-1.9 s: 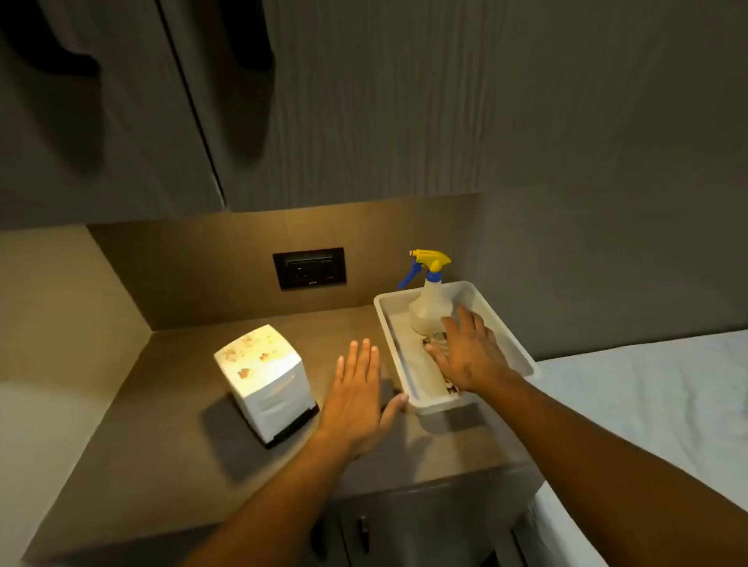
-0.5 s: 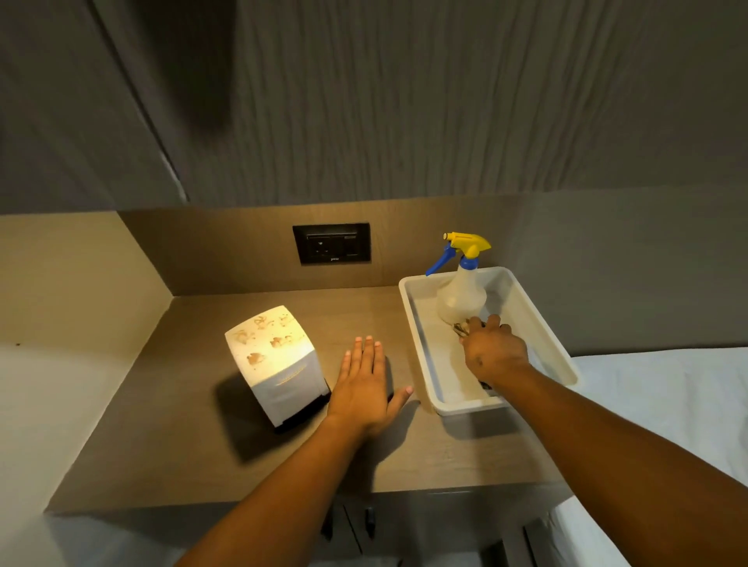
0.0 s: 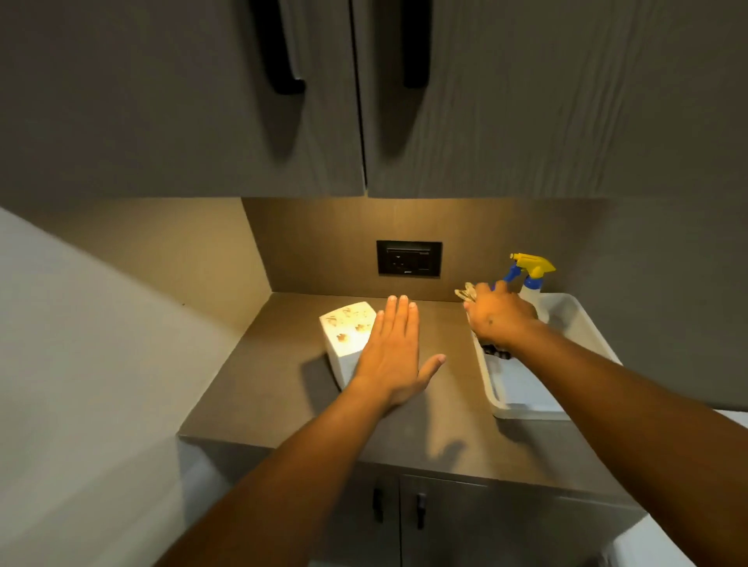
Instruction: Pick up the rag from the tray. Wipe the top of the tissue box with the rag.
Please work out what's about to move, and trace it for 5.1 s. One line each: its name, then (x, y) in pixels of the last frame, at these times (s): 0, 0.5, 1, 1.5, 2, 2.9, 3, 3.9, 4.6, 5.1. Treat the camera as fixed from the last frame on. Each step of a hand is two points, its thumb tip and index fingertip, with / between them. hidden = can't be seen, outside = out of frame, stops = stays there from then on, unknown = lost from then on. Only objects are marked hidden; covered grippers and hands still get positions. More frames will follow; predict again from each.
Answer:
checkered rag: (482, 321) (378, 308) (361, 316) (355, 314) (355, 317) (352, 313) (353, 317) (357, 322) (349, 348) (348, 356)
left hand: (443, 351)/(410, 301) (362, 344)/(325, 294) (363, 377)/(323, 317) (365, 378)/(333, 325) stops
right hand: (469, 303)/(481, 292) (360, 293)/(370, 283) (349, 310)/(357, 291) (345, 313)/(352, 290) (346, 310)/(350, 291) (351, 324)/(346, 291) (345, 321)/(335, 295) (355, 310)/(346, 295) (360, 361)/(334, 328) (363, 372)/(338, 338)

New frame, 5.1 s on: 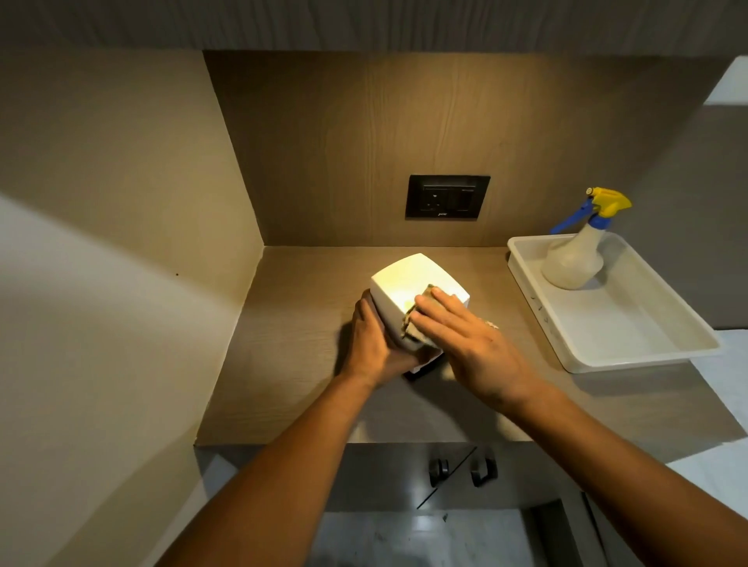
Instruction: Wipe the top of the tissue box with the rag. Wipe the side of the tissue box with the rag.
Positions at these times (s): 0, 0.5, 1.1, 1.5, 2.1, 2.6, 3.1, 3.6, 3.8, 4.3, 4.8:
checkered rag: (423, 326) (408, 304) (407, 288) (418, 288) (430, 283) (503, 325) (480, 329) (449, 338) (452, 318) (449, 323) (449, 340)
white tissue box: (417, 306) (412, 314) (409, 316) (407, 316) (415, 316) (443, 322) (448, 324) (448, 320) (440, 318) stops
left hand: (436, 351)/(377, 289) (440, 348)/(386, 290) (440, 347)/(387, 289) (443, 346)/(389, 286) (435, 357)/(381, 292) (455, 253)/(398, 233) (445, 275)/(430, 248) stops
right hand: (442, 343)/(415, 306) (405, 306)/(382, 276) (394, 286)/(377, 266) (398, 285)/(380, 264) (438, 283)/(417, 258) (521, 295)/(491, 299) (501, 300)/(492, 293) (464, 309)/(461, 300) (468, 290)/(468, 276) (469, 293)/(468, 281) (468, 310)/(465, 298)

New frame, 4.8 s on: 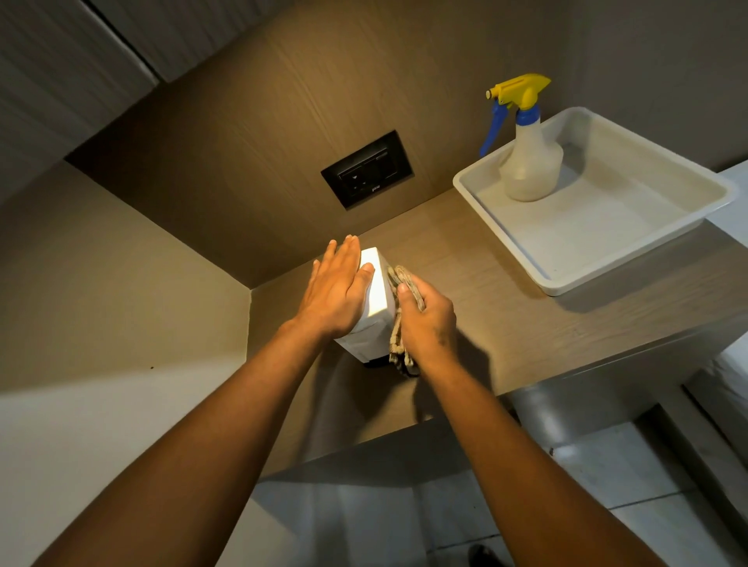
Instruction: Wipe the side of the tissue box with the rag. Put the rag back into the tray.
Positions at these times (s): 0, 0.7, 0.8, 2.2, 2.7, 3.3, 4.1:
checkered rag: (401, 320) (395, 303) (397, 295) (410, 300) (401, 296) (560, 208) (551, 230)
left hand: (367, 263)/(353, 237) (367, 263)/(353, 237) (367, 263)/(354, 237) (358, 258)/(352, 237) (362, 259)/(351, 236) (457, 217)/(419, 183) (510, 286)/(471, 263)
right hand: (405, 285)/(406, 272) (397, 268)/(400, 254) (394, 256)/(395, 244) (403, 262)/(401, 251) (396, 257)/(390, 242) (555, 162)/(544, 159) (530, 244)/(547, 195)

